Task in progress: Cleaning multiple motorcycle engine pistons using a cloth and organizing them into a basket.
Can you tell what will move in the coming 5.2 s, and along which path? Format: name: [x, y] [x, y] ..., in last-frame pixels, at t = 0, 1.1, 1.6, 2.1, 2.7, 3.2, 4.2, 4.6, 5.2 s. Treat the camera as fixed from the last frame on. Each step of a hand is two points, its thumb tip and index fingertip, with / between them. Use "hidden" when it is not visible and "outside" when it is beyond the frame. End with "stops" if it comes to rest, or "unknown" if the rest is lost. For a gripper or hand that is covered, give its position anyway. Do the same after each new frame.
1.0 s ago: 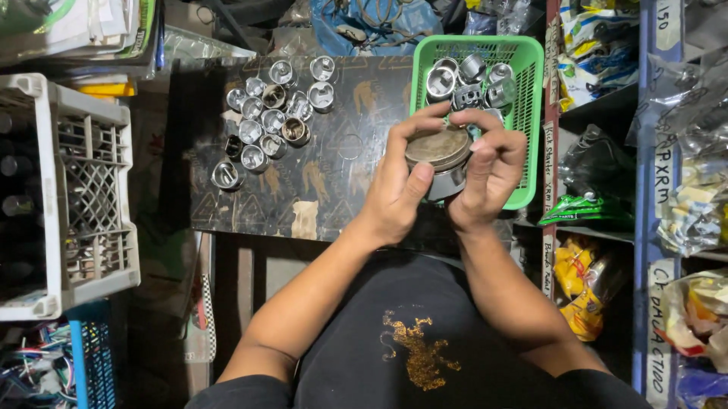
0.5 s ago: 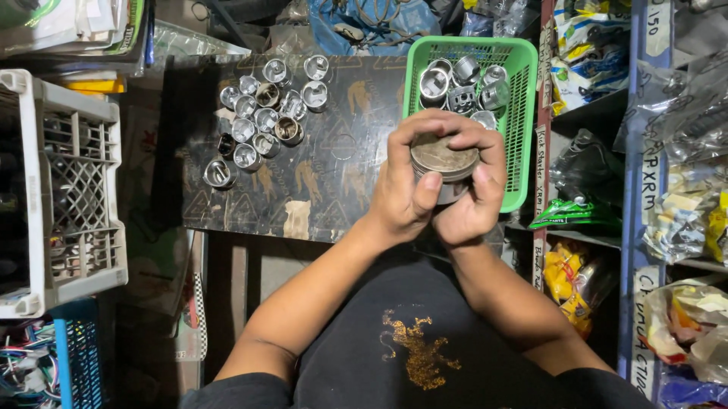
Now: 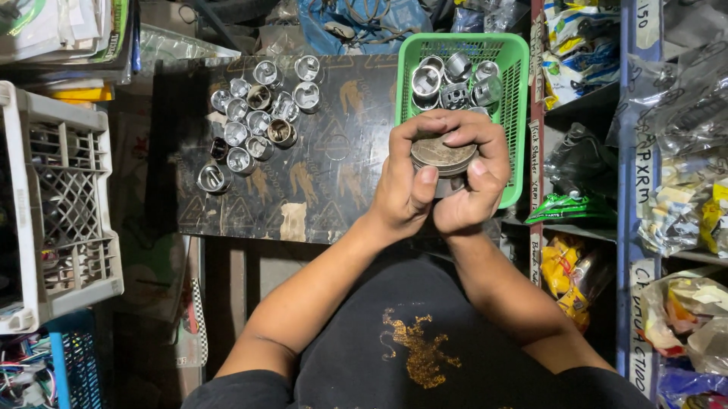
metal piston with brown crown: [444, 162] [441, 161] [411, 148] [393, 146] [374, 144] [336, 155] [378, 149] [392, 135] [406, 125]
light blue cloth: hidden hidden [441, 176] [422, 146] [388, 135] [362, 121] [393, 145] [456, 115] [445, 125]
left hand: [433, 171]/[441, 123] [456, 184]/[439, 128] [426, 162]/[391, 100] [451, 170]/[390, 91] [385, 137]/[374, 119] [322, 135]/[320, 126] [370, 126]/[372, 128] [371, 110]/[389, 112] [396, 110]/[397, 100]
right hand: [466, 148]/[445, 135] [462, 157]/[439, 141] [453, 118]/[450, 100] [414, 156]/[407, 120] [393, 179]/[377, 123] [367, 117]/[372, 96] [374, 140]/[375, 127] [467, 100]/[465, 95] [445, 148]/[451, 111]

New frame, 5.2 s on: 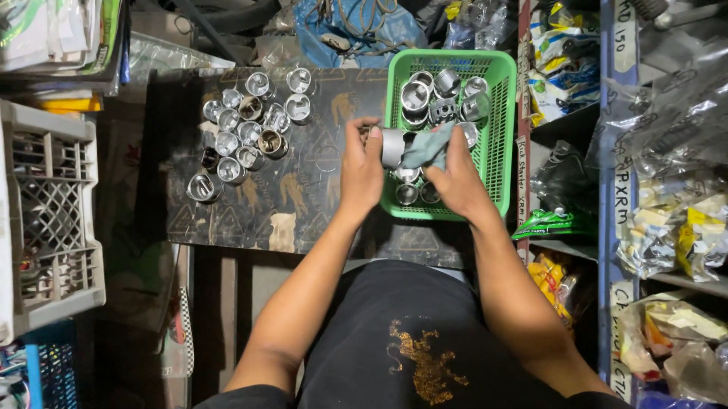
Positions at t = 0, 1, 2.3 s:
metal piston with brown crown: [387, 148] [346, 151] [398, 147]
light blue cloth: [427, 147] [383, 152] [411, 170]
left hand: [376, 133]/[378, 122] [341, 138]/[348, 122] [408, 155]/[395, 118]
right hand: [426, 170]/[434, 132] [359, 162]/[356, 157] [414, 157]/[397, 168]

